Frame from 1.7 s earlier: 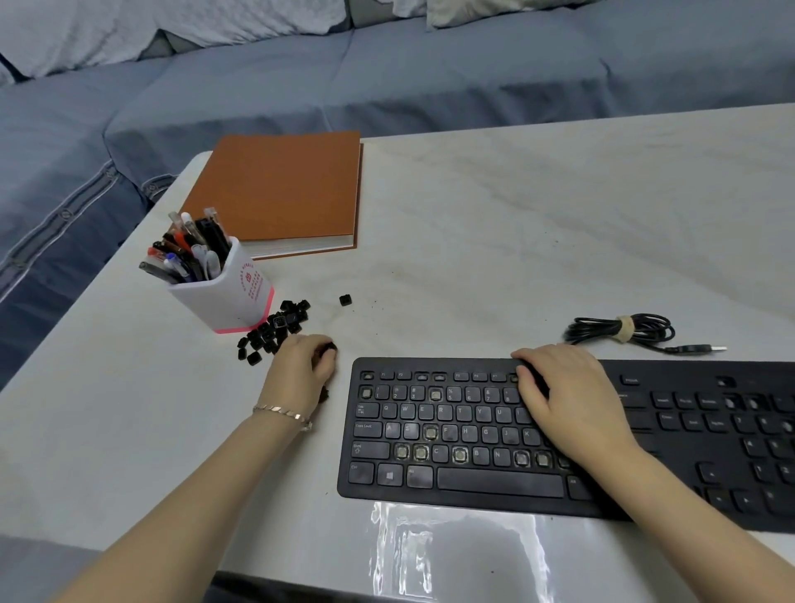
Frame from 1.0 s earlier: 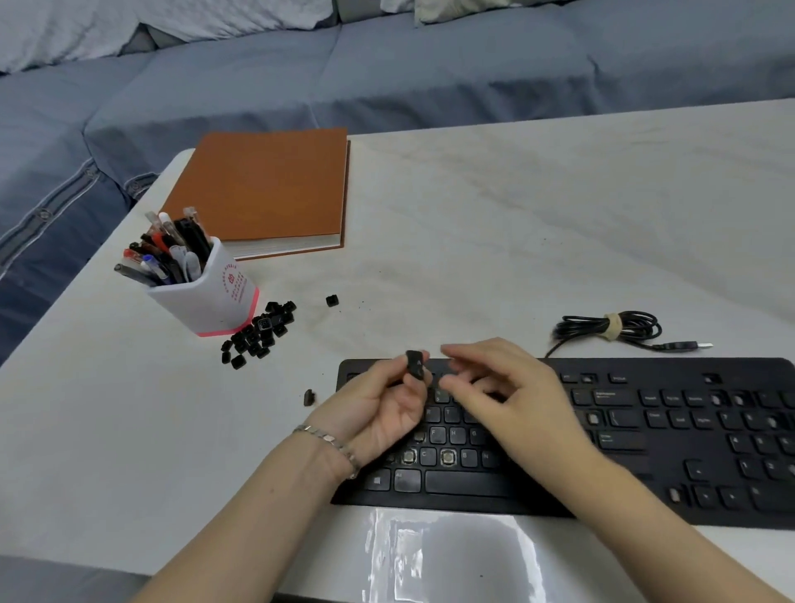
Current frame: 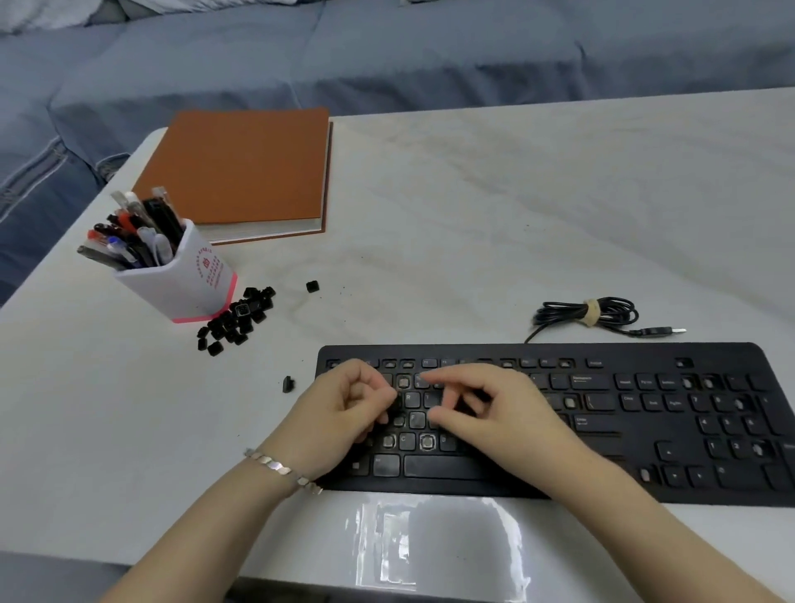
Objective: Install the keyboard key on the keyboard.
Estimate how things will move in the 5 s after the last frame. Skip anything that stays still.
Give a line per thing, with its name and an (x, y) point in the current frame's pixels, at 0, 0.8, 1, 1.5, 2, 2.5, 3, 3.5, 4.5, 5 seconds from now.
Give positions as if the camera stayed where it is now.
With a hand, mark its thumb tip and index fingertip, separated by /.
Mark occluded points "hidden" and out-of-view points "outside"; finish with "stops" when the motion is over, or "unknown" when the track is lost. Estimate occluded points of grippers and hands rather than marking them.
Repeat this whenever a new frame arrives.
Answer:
black keycap: (432, 383) (445, 415) (434, 437) (432, 441) hidden hidden hidden hidden (426, 442) (426, 442)
black keycap: hidden hidden hidden hidden hidden hidden (495, 393) (496, 404) (490, 401) (574, 401)
left hand: (394, 386)/(390, 395) (370, 373)/(378, 368) (375, 429)/(384, 397) (383, 459)/(414, 432) (393, 458)/(430, 428) (396, 464)/(434, 431) (399, 465)/(432, 428) (397, 461)/(426, 445) (388, 436)/(386, 394) (457, 411)/(443, 379)
right hand: (421, 410)/(409, 379) (431, 435)/(433, 404) (424, 460)/(426, 424) (423, 462)/(427, 426) (454, 433)/(442, 391) (515, 396)/(484, 384) (489, 391)/(487, 373) (487, 411)/(483, 393) (492, 418)/(485, 402) (576, 410)/(571, 397)

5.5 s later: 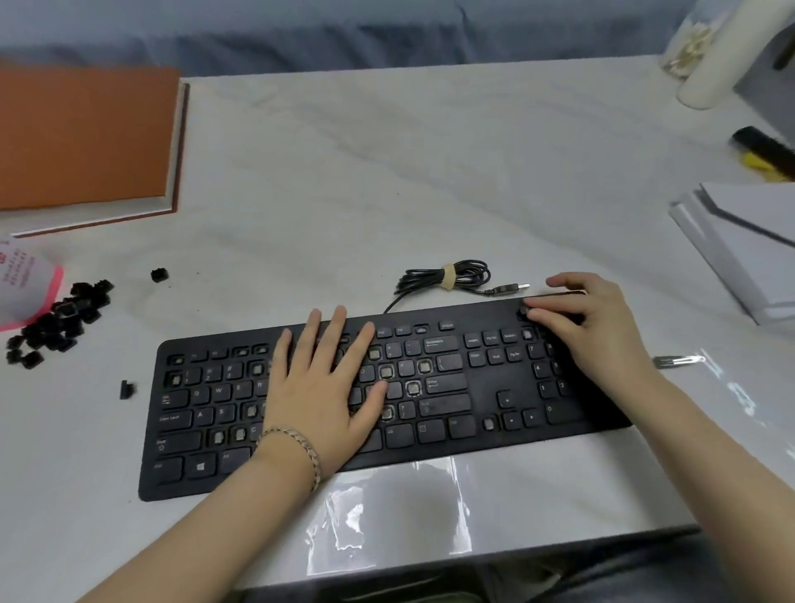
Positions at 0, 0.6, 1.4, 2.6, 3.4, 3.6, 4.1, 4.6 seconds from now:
black keycap: (159, 275) (159, 275) (159, 275) (123, 297) (321, 360) (385, 369) (227, 366) (183, 371)
black keycap: (127, 389) (127, 389) hidden (77, 381) (216, 378) (198, 382) (156, 391) (120, 399)
left hand: (380, 382)/(366, 339) (379, 379)/(364, 338) (128, 361)/(105, 327) (67, 358)/(71, 386) (209, 376)/(211, 362) (243, 376)/(242, 363) (122, 392)/(111, 384) (133, 405)/(123, 391)
right hand: (528, 310)/(523, 295) (537, 329)/(530, 312) (245, 338)/(235, 328) (126, 288)/(99, 284) (298, 394)/(297, 354) (364, 389)/(362, 359) (228, 373)/(214, 354) (172, 373)/(166, 354)

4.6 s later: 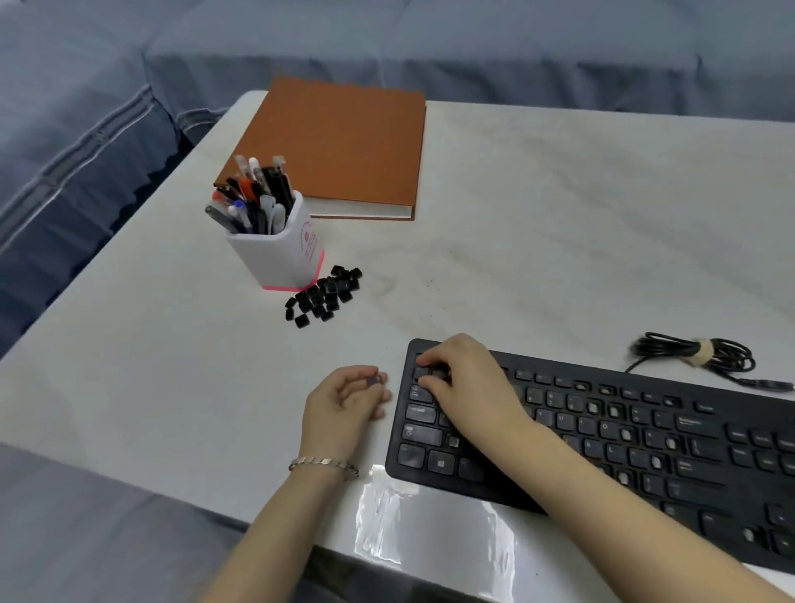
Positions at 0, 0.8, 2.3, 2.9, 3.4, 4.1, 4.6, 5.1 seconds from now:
black keycap: (374, 379) hidden (611, 424) (736, 447) (647, 407) (637, 409) (634, 411) hidden
left hand: (379, 387)/(379, 374) (418, 365)/(404, 367) (585, 440)/(576, 411) (551, 432)/(539, 385) (552, 433)/(522, 384) (551, 433)/(521, 382) (552, 433)/(524, 381) (552, 427)/(536, 376)
right hand: (417, 370)/(411, 351) (424, 378)/(413, 353) (580, 427)/(583, 419) (679, 444)/(704, 427) (619, 407)/(611, 390) (611, 406)/(603, 392) (615, 413)/(615, 397) (606, 409)/(605, 415)

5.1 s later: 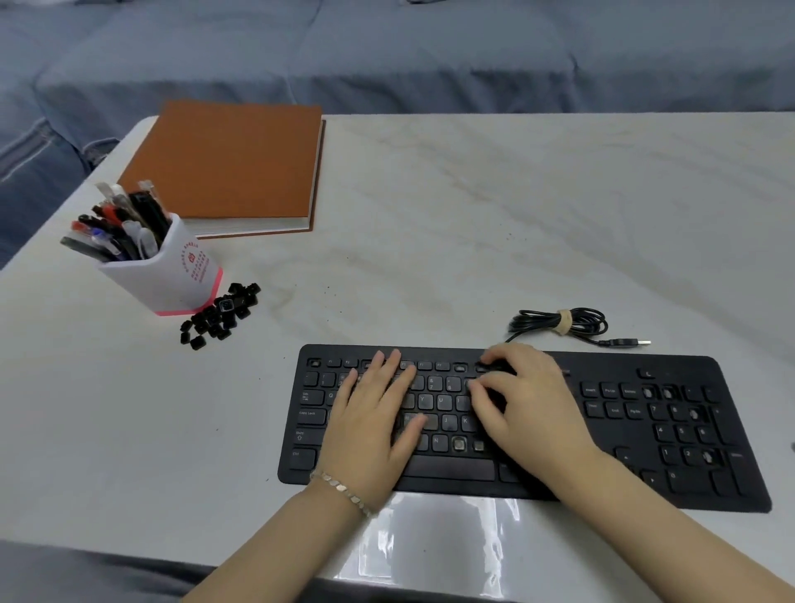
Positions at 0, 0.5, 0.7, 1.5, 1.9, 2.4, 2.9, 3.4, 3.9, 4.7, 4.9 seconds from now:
black keycap: hidden hidden (219, 348) (233, 359) (240, 365) (360, 371) (410, 365) (434, 380) (450, 398) (569, 385) (574, 391)
black keycap: hidden hidden (215, 352) (228, 358) (236, 362) (358, 360) (392, 366) hidden hidden hidden (397, 397)
black keycap: hidden hidden (214, 340) (229, 384) (238, 370) (346, 360) (384, 376) hidden hidden hidden hidden
black keycap: hidden hidden (223, 339) (251, 367) stops
black keycap: hidden hidden (230, 339) (267, 347) stops
black keycap: hidden hidden (239, 342) (309, 340) stops
left hand: (426, 408)/(417, 364) (227, 335)/(193, 315) (240, 347)/(223, 332) (241, 378)/(236, 376) (234, 343)/(247, 345) (329, 328)/(381, 331) (389, 351)/(416, 339) (435, 386)/(443, 362) (448, 405)/(444, 407) (402, 394)/(410, 383) (403, 396)/(405, 389)
right hand: (476, 385)/(479, 390) (413, 355)/(405, 340) (412, 358)/(404, 343) (413, 366)/(405, 349) (413, 364)/(405, 347) (369, 381)/(366, 355) (410, 374)/(397, 363) (444, 375)/(418, 399) (454, 392)/(444, 394) (553, 393)/(549, 372) (557, 400)/(566, 386)

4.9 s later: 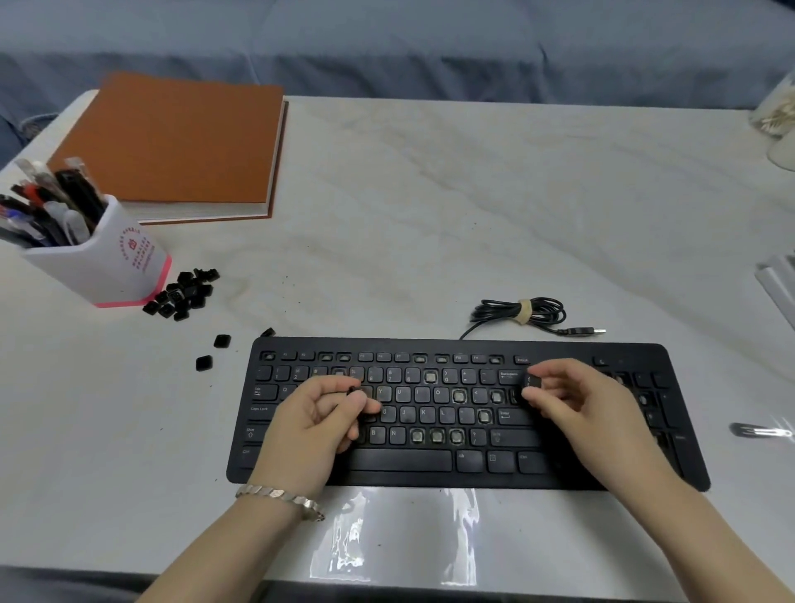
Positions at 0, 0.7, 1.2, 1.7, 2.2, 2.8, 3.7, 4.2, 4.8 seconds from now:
black keycap: (533, 382) (452, 435) (441, 435) (440, 436) (439, 436) (438, 435) hidden hidden hidden
black keycap: (355, 392) (347, 405) (342, 413) (346, 411) (342, 411) (351, 415) (416, 405) (423, 386) (337, 353)
black keycap: hidden hidden (317, 428) (318, 427) (314, 428) hidden hidden (304, 395) (272, 399)
left hand: (361, 390)/(363, 383) (358, 406)/(346, 408) (358, 411)/(348, 405) (361, 409)/(352, 403) (355, 411)/(348, 402) (350, 403)/(373, 405) (415, 406)/(417, 409) (316, 391)/(323, 370) (254, 394)/(259, 390)
right hand: (516, 391)/(524, 376) (438, 444)/(436, 424) (424, 435)/(426, 420) (421, 441)/(423, 425) (427, 433)/(428, 433) (430, 426)/(433, 426) (401, 423)/(409, 397) (415, 393)/(405, 376) (329, 346)/(323, 334)

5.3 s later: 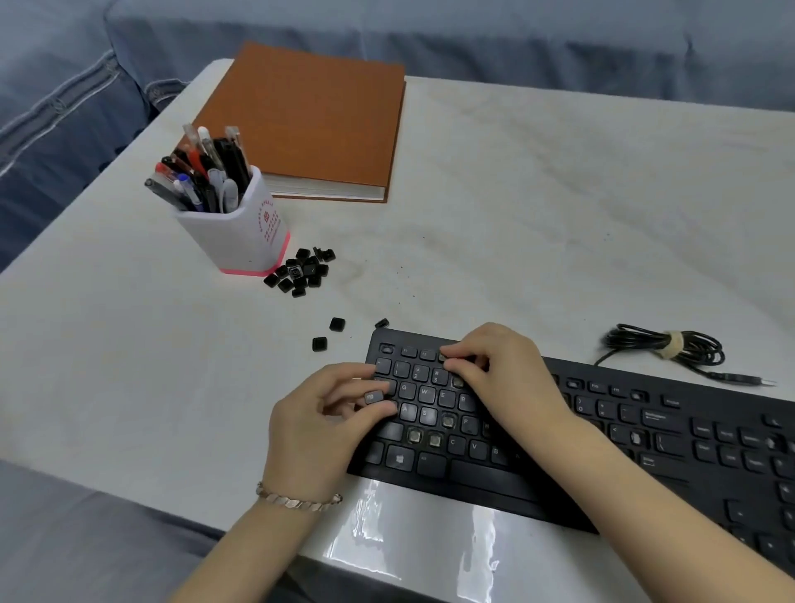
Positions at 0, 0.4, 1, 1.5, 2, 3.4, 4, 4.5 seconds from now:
black keycap: (374, 397) hidden hidden hidden (622, 392) (615, 391) hidden hidden
black keycap: (319, 343) (319, 343) (319, 343) (319, 343) (319, 343) (319, 343) (316, 340) (401, 340)
left hand: (395, 408)/(381, 377) (382, 398)/(381, 380) (484, 400)/(495, 390) (626, 397)/(635, 393) (647, 393)/(661, 390) (551, 390)/(567, 378) (330, 339)/(328, 335) (386, 353)/(405, 332)
right hand: (442, 352)/(433, 343) (467, 387)/(445, 360) (679, 407)/(663, 389) (729, 412)/(718, 386) (730, 414)/(719, 388) (684, 409)/(673, 377) (517, 372)/(503, 344) (521, 392)/(505, 367)

